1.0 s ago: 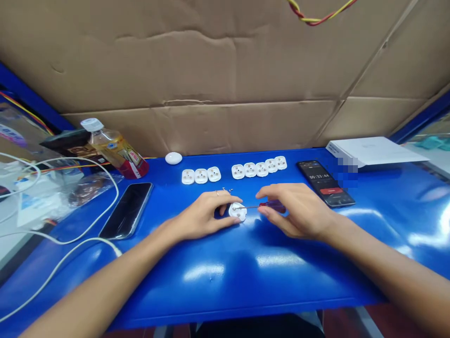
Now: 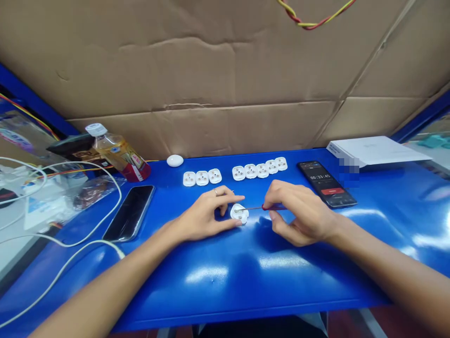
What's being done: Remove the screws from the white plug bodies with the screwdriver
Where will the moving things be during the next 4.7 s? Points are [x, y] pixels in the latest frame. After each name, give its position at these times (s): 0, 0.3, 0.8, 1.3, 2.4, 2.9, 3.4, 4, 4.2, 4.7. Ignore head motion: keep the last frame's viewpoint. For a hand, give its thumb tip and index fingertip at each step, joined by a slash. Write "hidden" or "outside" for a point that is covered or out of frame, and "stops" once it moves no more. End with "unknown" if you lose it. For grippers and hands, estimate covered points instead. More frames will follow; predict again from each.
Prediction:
left hand: [242, 222]/[248, 199] [234, 200]/[237, 198] [225, 192]/[230, 190] [240, 214]/[244, 199] [242, 223]/[244, 205] [241, 220]/[243, 204] stops
right hand: [273, 211]/[266, 214] [268, 204]/[260, 206] [269, 205]/[259, 205] [276, 211]/[270, 215] [274, 214]/[268, 220] [273, 211]/[266, 217] [263, 210]/[261, 209] [257, 216]/[261, 203] [259, 206]/[270, 206] [266, 208]/[257, 205]

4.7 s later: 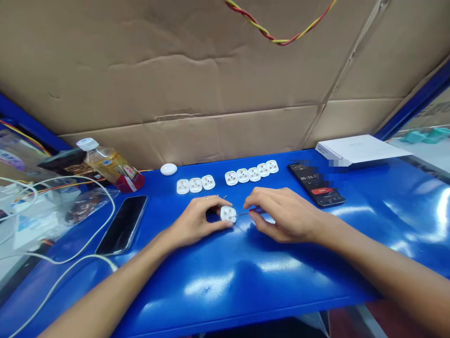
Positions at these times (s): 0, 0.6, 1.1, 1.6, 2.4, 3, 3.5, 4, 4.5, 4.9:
red-handled screwdriver: [255, 211] [254, 210] [253, 212] [254, 215] [254, 215] [254, 214] [254, 212] [253, 214] [265, 207] [265, 206]
right hand: [255, 212]/[246, 209] [252, 211]/[250, 210] [254, 211]/[247, 210] [256, 216]/[245, 214] [257, 215]/[246, 214] [252, 216]/[246, 210] [255, 211]/[247, 209] [257, 214]/[245, 208] [267, 194]/[257, 194] [264, 194]/[253, 190]

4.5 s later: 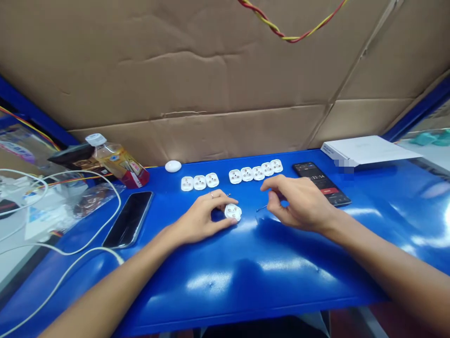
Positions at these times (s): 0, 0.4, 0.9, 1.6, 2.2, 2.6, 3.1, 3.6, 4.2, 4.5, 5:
red-handled screwdriver: [270, 206] [270, 204] [254, 195] [253, 195] [260, 198] [262, 197] [260, 198] [262, 200] [260, 200] [261, 195] [259, 207]
white plug body: [233, 213] [234, 212] [234, 215] [234, 215] [236, 215] [224, 183] [224, 177] stops
white plug body: [235, 177] [235, 177] [235, 177] [235, 177] [235, 177] [235, 177] [235, 177] [235, 177] [235, 166] [233, 207] [232, 214]
left hand: [237, 221]/[241, 205] [238, 220]/[242, 203] [227, 198]/[227, 189] [227, 199]/[228, 197] [238, 217]/[228, 220] [224, 178]/[223, 179] [225, 172]/[227, 172] [226, 173]/[229, 167] [237, 162]/[238, 162] [238, 201]/[232, 203] [233, 224]/[236, 200]
right hand: [272, 192]/[263, 192] [270, 192]/[258, 188] [255, 197]/[252, 189] [254, 198]/[251, 193] [261, 197]/[257, 190] [261, 196]/[257, 190] [260, 197]/[257, 191] [259, 198]/[255, 190] [255, 202]/[255, 199] [255, 198]/[259, 196] [257, 209]/[258, 210]

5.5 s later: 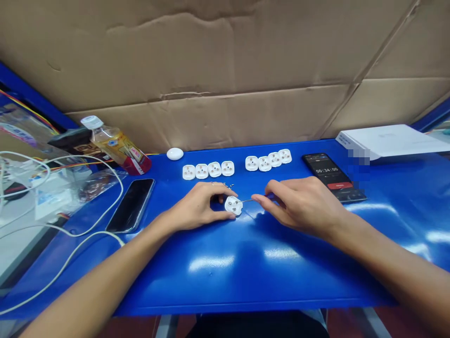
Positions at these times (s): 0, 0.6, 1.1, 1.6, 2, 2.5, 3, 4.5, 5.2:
left hand: [238, 217]/[239, 200] [238, 219]/[241, 201] [240, 222]/[244, 204] [240, 223]/[247, 204] [240, 223]/[249, 205] [237, 218]/[245, 199] stops
right hand: [256, 198]/[271, 201] [256, 202]/[273, 204] [257, 201]/[275, 203] [257, 203]/[275, 201] [263, 211]/[267, 218] [257, 207]/[254, 198] [263, 201]/[259, 202] [260, 199]/[255, 194] [261, 203]/[255, 195]

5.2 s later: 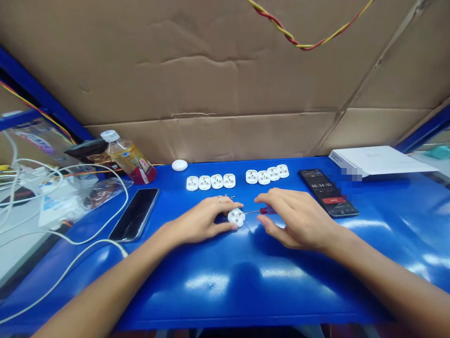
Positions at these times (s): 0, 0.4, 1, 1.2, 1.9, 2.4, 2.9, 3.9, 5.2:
red-handled screwdriver: [262, 211] [262, 211] [263, 211] [262, 211] [263, 210] [258, 202] [257, 202] [259, 214] [264, 208]
left hand: [238, 228]/[246, 208] [238, 227]/[247, 208] [239, 226]/[247, 208] [239, 226]/[247, 208] [239, 225]/[245, 206] [233, 200]/[234, 201] [228, 195]/[232, 189] [238, 226]/[241, 209] [241, 218]/[243, 213]
right hand: [261, 214]/[256, 206] [261, 212]/[258, 207] [266, 215]/[256, 209] [261, 214]/[258, 213] [265, 212]/[258, 213] [263, 209]/[255, 207] [266, 209]/[254, 206] [261, 218]/[256, 218] [258, 213]/[263, 209]

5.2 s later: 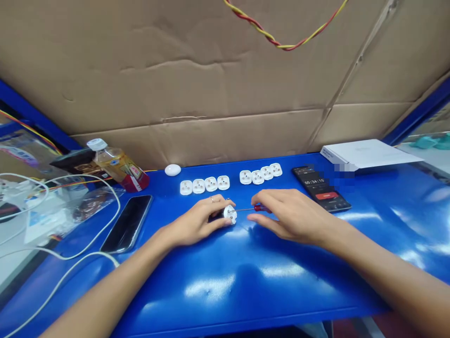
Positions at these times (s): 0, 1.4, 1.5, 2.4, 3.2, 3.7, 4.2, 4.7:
left hand: [234, 220]/[238, 215] [236, 221]/[240, 212] [235, 221]/[240, 211] stops
right hand: [251, 214]/[256, 210] [256, 211]/[251, 209] [257, 212]/[250, 206] [254, 211]/[249, 201] [256, 208]/[254, 206] [260, 213]/[251, 212] [255, 218]/[251, 210] [254, 213]/[251, 206]

